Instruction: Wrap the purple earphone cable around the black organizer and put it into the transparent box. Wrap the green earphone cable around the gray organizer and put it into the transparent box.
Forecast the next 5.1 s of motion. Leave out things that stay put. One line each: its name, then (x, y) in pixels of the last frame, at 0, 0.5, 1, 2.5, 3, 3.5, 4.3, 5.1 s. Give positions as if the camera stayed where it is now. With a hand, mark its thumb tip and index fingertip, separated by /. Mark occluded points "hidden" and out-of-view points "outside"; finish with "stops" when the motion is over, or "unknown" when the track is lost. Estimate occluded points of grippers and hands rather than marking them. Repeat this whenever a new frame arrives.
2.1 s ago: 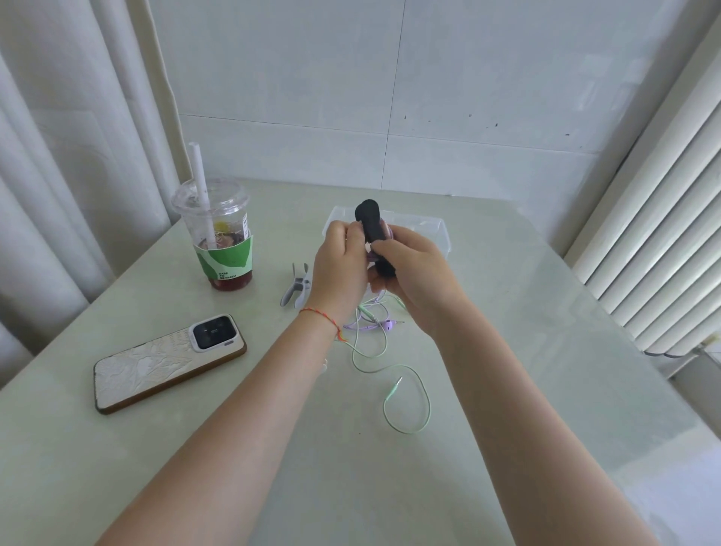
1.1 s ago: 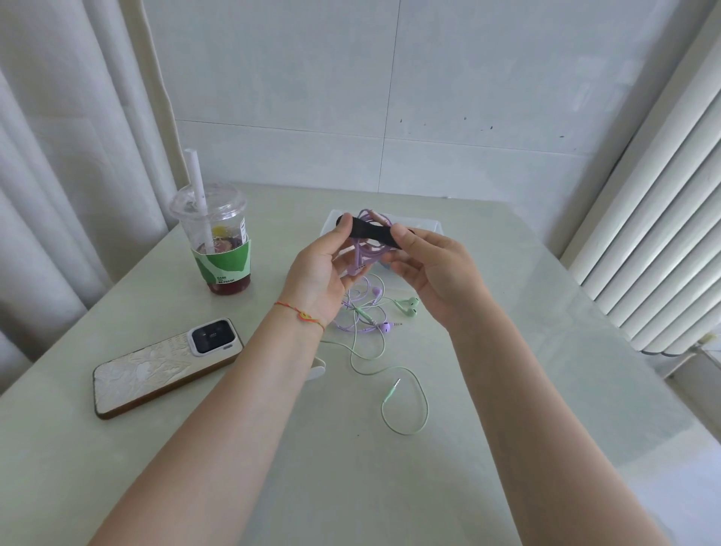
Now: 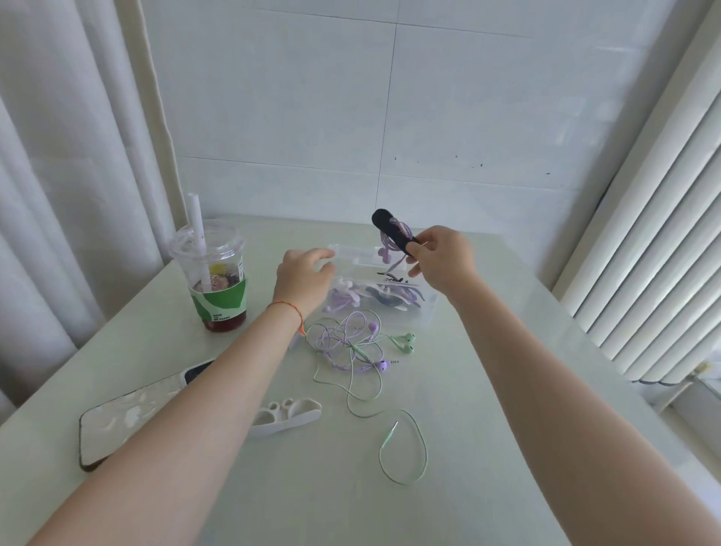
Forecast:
black organizer with coiled purple earphones: (395, 234) (384, 281) (401, 294) stops
green wired earphones: (372, 394) (372, 394) (372, 394) (384, 374) (392, 380) (394, 374) (405, 370) (399, 373)
loose purple wired earphones: (353, 341) (353, 341) (353, 341) (372, 359) (372, 367) stops
left hand: (325, 266)/(334, 255) (331, 269)/(335, 261) (327, 281)/(333, 285) (376, 288)/(386, 290) (374, 338)/(381, 335) (358, 322)/(366, 316) (383, 294)/(390, 311) (318, 282)/(333, 287)
right hand: (413, 245)/(412, 245) (393, 276)/(405, 289) (367, 351)/(384, 342) (418, 295)/(401, 267) (390, 308)/(392, 323) (437, 278)/(423, 282) (445, 255)/(433, 261) (412, 291)/(415, 312)

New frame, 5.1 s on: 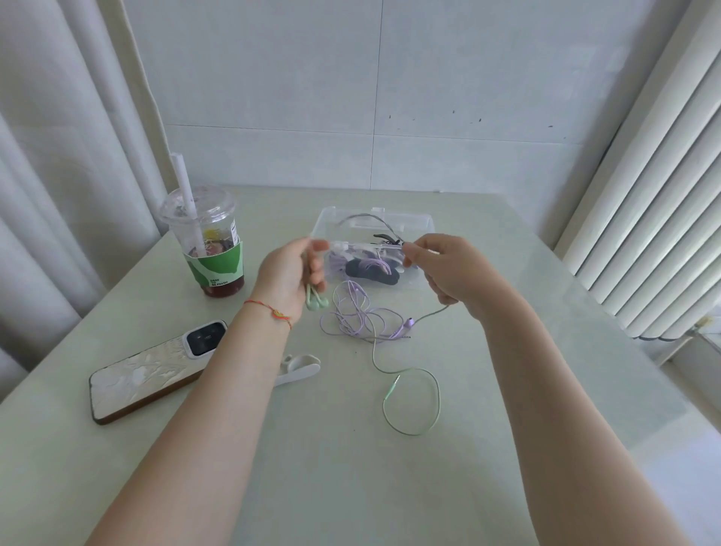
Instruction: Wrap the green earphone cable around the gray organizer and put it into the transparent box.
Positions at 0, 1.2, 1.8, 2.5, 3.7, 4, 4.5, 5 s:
green wired earphones: (394, 326) (402, 334) (386, 309) (400, 295) (389, 296) (373, 294) (364, 284) (383, 246)
loose purple wired earphones: (364, 315) (364, 315) (364, 315) (389, 311) (398, 322) (381, 321) (382, 331) (406, 327)
left hand: (312, 242)/(326, 246) (392, 249)/(410, 257) (320, 221)/(329, 216) (399, 288)/(397, 288) (390, 243)/(402, 267) (355, 224)/(392, 231) (318, 208)/(357, 203) (396, 269)/(391, 260)
right hand: (406, 246)/(409, 267) (416, 216)/(401, 249) (378, 283)/(379, 288) (424, 217)/(417, 237) (377, 237)/(393, 253) (372, 283)/(373, 283) (378, 307)/(387, 314) (443, 197)/(433, 227)

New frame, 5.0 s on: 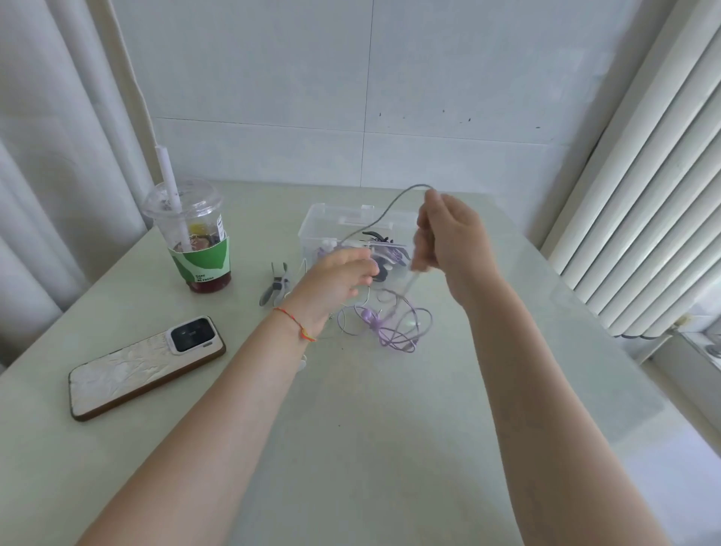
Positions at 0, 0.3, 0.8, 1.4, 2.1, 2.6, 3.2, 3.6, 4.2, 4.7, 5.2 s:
green wired earphones: (370, 242) (377, 279) (358, 302) (362, 282) (389, 278) (383, 287) (373, 245) (359, 304) (384, 249) (349, 293) (409, 236)
loose purple wired earphones: (391, 323) (439, 325) (437, 318) (437, 318) (400, 319) (367, 319) stops
left hand: (383, 265)/(378, 257) (347, 258)/(353, 260) (376, 268)/(374, 286) (305, 245)/(311, 253) (400, 289)/(401, 288) (364, 264)/(370, 278) (331, 251)/(336, 262) (368, 275)/(355, 295) (337, 251)/(343, 262) (363, 241)/(363, 256) (337, 248)/(340, 257)
right hand: (429, 194)/(419, 223) (463, 243)/(466, 262) (416, 250)/(399, 239) (467, 238)/(445, 239) (403, 217)/(393, 222) (468, 257)/(457, 263) (479, 257)/(470, 260) (374, 274)/(346, 269) (450, 248)/(447, 249) (367, 262)/(357, 249) (454, 225)/(449, 228)

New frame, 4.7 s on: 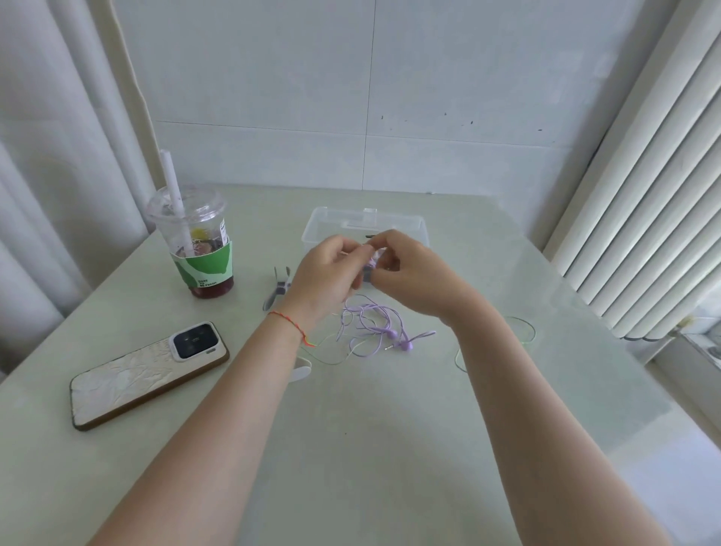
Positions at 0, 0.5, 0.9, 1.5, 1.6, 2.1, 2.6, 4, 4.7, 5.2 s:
green wired earphones: (355, 298) (415, 240) (430, 323) (402, 301) (410, 312) (393, 300) (376, 283) (377, 292) (355, 270) (352, 264)
left hand: (368, 246)/(369, 261) (342, 253)/(345, 262) (377, 250)/(378, 265) (366, 263)/(367, 283) (370, 263)/(372, 283) (382, 277)/(396, 289) (384, 251)/(405, 240) (380, 266)/(401, 274) (359, 233)/(380, 229) (353, 244)/(357, 227)
right hand: (373, 267)/(362, 254) (461, 229)/(454, 232) (378, 270)/(362, 266) (441, 244)/(429, 228) (419, 247)/(398, 225) (397, 250)/(394, 257) (397, 266)/(383, 272) (390, 246)/(390, 251) (374, 280)/(361, 290) (355, 298)/(351, 309)

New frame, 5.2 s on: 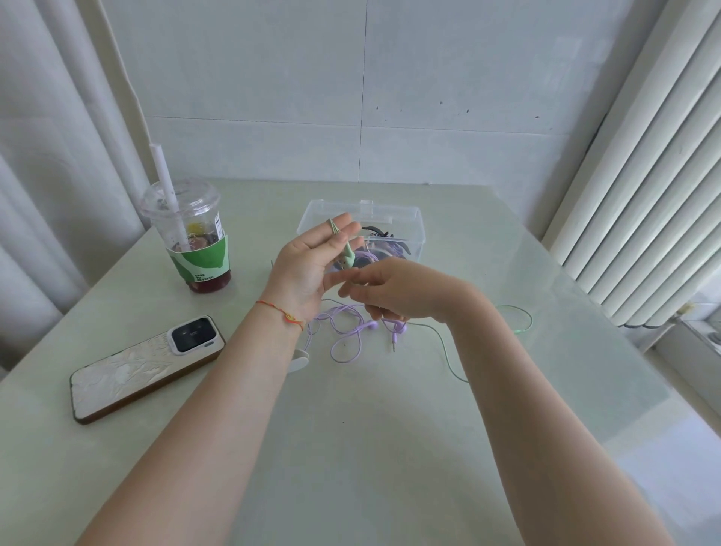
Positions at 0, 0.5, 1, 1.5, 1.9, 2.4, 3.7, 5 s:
green wired earphones: (347, 254) (349, 272) (366, 285) (360, 285) (353, 277) (366, 279) (348, 263) (357, 252)
left hand: (347, 235)/(351, 217) (349, 260)/(363, 253) (374, 253)/(394, 271) (372, 248)/(378, 266) (360, 248)/(366, 260) (370, 252)/(385, 259) (354, 246)/(360, 232) (347, 229)/(360, 217)
right hand: (350, 288)/(347, 300) (372, 264)/(357, 262) (386, 251)/(375, 251) (385, 244)/(375, 246) (373, 254)/(374, 255) (386, 251)/(383, 248) (358, 279)/(354, 295) (364, 286)/(354, 296)

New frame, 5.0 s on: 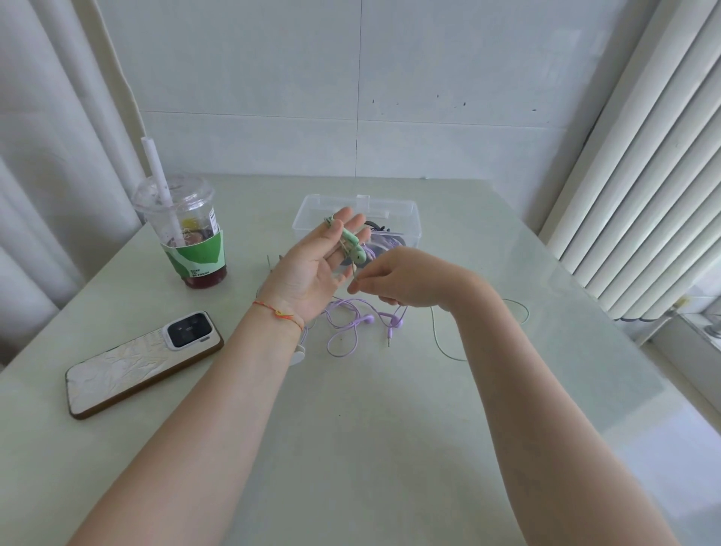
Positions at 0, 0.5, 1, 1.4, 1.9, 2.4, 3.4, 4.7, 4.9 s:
green wired earphones: (353, 247) (352, 243) (358, 277) (363, 262) (352, 246) (363, 275) (345, 256) (354, 234) (355, 246)
left hand: (343, 223)/(356, 211) (339, 221)/(354, 210) (362, 247)/(376, 261) (363, 231)/(388, 235) (341, 219)/(356, 211) (371, 240)/(389, 266) (346, 230)/(359, 225) (338, 209)/(355, 199) (350, 219)/(362, 213)
right hand: (360, 280)/(350, 291) (366, 284)/(353, 303) (374, 242)/(374, 257) (384, 228)/(382, 241) (357, 276)/(351, 290) (385, 222)/(386, 229) (364, 265)/(361, 280) (372, 260)/(368, 278) (369, 272)/(359, 287)

